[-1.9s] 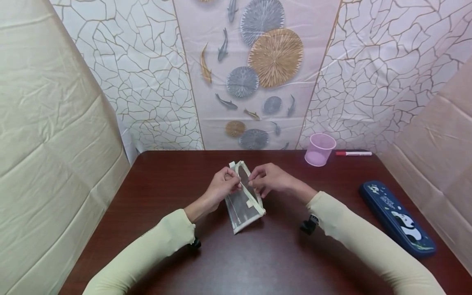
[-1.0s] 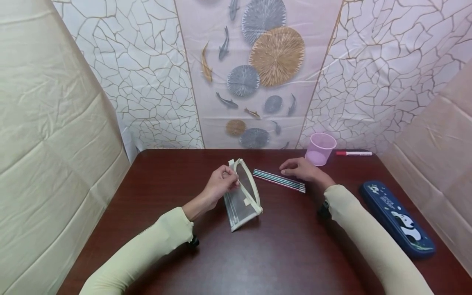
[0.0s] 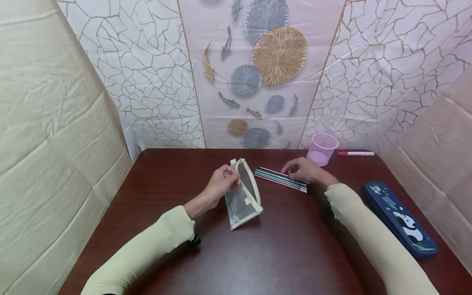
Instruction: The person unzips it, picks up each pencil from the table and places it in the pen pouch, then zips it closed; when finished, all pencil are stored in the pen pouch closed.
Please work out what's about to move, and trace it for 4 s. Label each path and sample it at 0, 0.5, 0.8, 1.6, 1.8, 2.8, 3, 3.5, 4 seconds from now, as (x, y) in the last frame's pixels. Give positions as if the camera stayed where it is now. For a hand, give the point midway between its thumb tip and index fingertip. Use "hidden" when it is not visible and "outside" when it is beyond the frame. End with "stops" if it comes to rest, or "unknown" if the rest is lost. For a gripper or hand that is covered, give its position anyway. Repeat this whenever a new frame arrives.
red pencil: (285, 175) (285, 175) (286, 173) (276, 167) (281, 168) (280, 165) (279, 164) (269, 176) (261, 185)
right hand: (290, 175) (290, 175) (290, 173) (281, 167) (283, 165) (288, 165) (286, 165) (273, 177) (263, 186)

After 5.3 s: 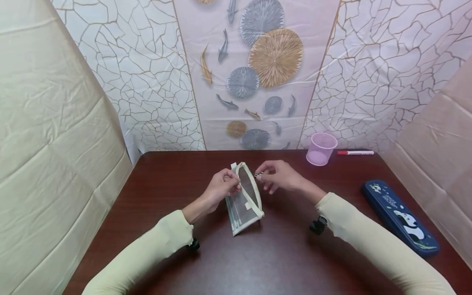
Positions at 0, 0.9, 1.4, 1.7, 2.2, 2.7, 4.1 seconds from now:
blue striped pencil: (281, 178) (281, 178) (281, 178) (283, 177) (285, 173) (273, 174) hidden
right hand: (262, 176) (287, 173) (285, 177) (285, 175) (286, 173) (274, 172) (254, 182)

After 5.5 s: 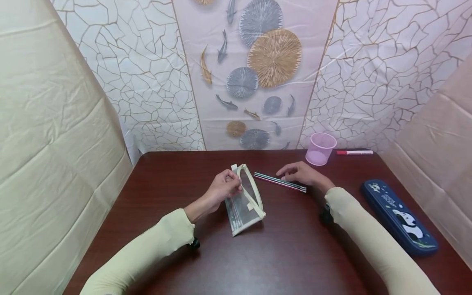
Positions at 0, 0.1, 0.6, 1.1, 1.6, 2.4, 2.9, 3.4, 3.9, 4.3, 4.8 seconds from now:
green striped pencil: (280, 180) (280, 180) (283, 177) (282, 175) (274, 175) (257, 190) (250, 192) hidden hidden hidden hidden
right hand: (285, 177) (285, 177) (286, 175) (283, 174) (275, 173) (256, 184) (251, 185) (255, 178) (277, 168) (284, 174) (285, 180)

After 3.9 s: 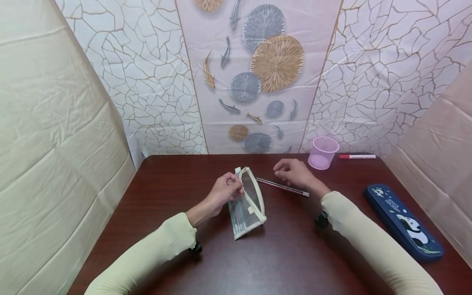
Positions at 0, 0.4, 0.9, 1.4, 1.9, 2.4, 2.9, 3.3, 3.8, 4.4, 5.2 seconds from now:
black striped pencil: (282, 186) (282, 186) (282, 186) (285, 184) (286, 184) (287, 182) (281, 176) (274, 188) (263, 199) (257, 196) hidden
right hand: (279, 172) (286, 178) (287, 184) (289, 183) (291, 183) (289, 183) (283, 178) (276, 186) (265, 194) (257, 191) (252, 192)

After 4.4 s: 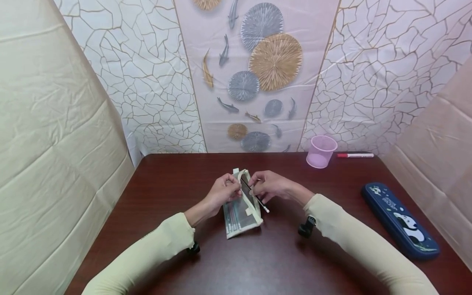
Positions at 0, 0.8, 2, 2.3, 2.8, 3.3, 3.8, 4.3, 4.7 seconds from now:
pink striped pencil: (280, 186) (280, 186) (280, 186) (281, 185) (280, 185) (273, 183) (266, 192) (258, 193) (254, 195)
right hand: (256, 190) (251, 190) (282, 180) (282, 184) (281, 184) (275, 179) (268, 188) (258, 187) (253, 189)

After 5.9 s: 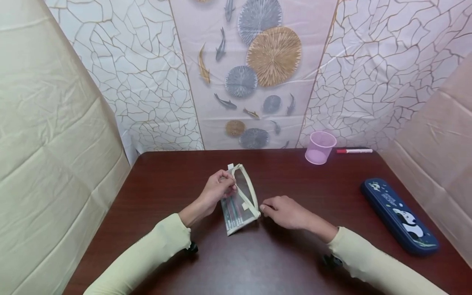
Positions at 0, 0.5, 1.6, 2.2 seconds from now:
mesh pen pouch with cream zipper: (239, 202) (240, 196) (247, 198) (256, 197)
left hand: (239, 180) (242, 176) (257, 223) (249, 214)
right hand: (266, 209) (263, 215) (262, 224) (265, 214)

